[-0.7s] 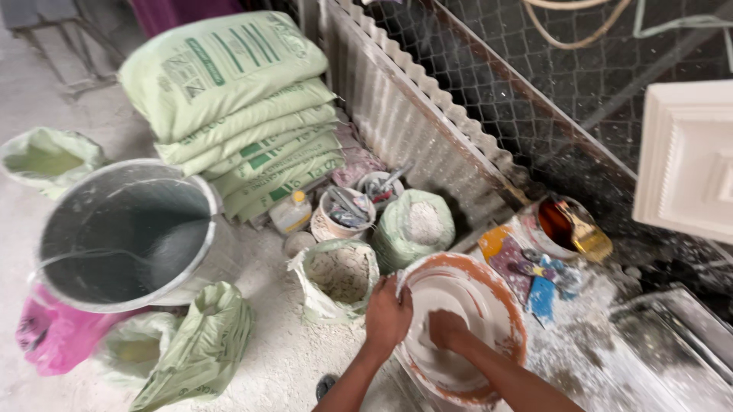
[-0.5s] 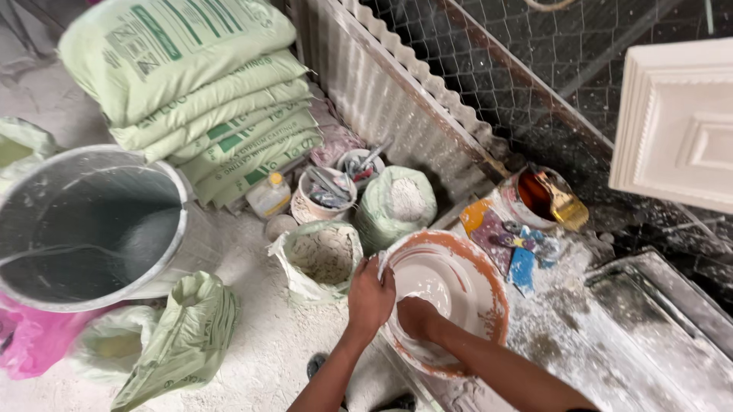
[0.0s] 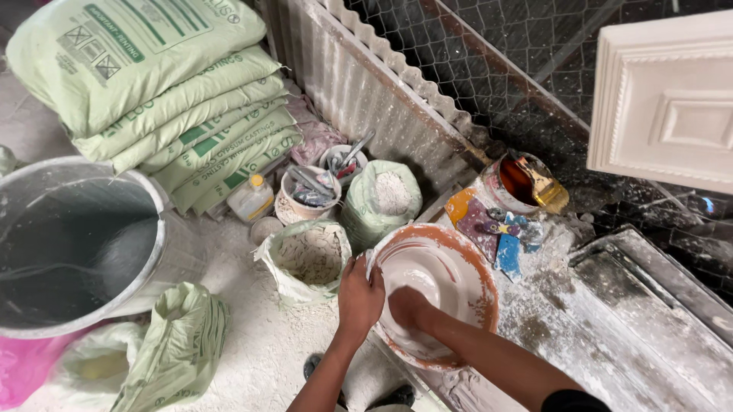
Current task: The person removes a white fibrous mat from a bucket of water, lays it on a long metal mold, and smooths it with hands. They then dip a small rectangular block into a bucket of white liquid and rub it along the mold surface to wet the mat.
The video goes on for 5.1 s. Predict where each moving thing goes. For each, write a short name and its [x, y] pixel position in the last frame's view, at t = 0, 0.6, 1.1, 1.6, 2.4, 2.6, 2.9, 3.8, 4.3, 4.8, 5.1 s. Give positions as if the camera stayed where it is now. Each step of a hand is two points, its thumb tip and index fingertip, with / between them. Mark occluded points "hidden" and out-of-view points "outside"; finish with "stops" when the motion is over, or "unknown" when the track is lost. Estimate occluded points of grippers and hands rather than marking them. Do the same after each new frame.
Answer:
right hand: [396, 307]/[401, 309] [404, 330]/[412, 332] [414, 304]/[411, 280] [403, 320]/[408, 320] [419, 290]/[423, 291] [401, 322]/[403, 321] [417, 300]/[418, 300] [424, 314]/[428, 314] [419, 319]/[423, 319] [420, 324]/[426, 324] [392, 312]/[398, 313]

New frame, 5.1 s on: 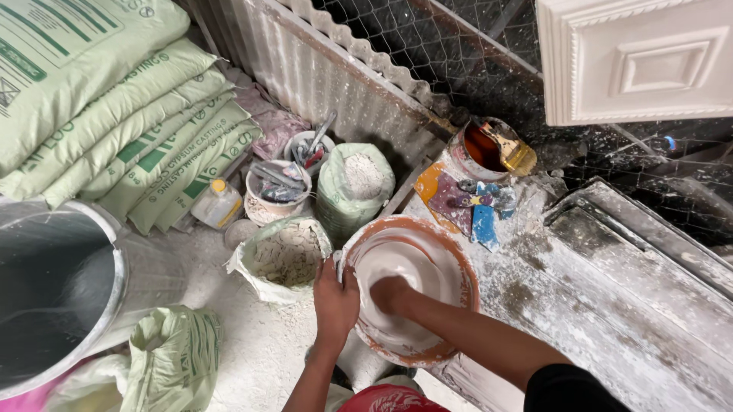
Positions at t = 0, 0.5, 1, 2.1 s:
right hand: [375, 298]/[381, 297] [374, 292]/[382, 290] [396, 276]/[403, 271] [460, 272]/[468, 267]

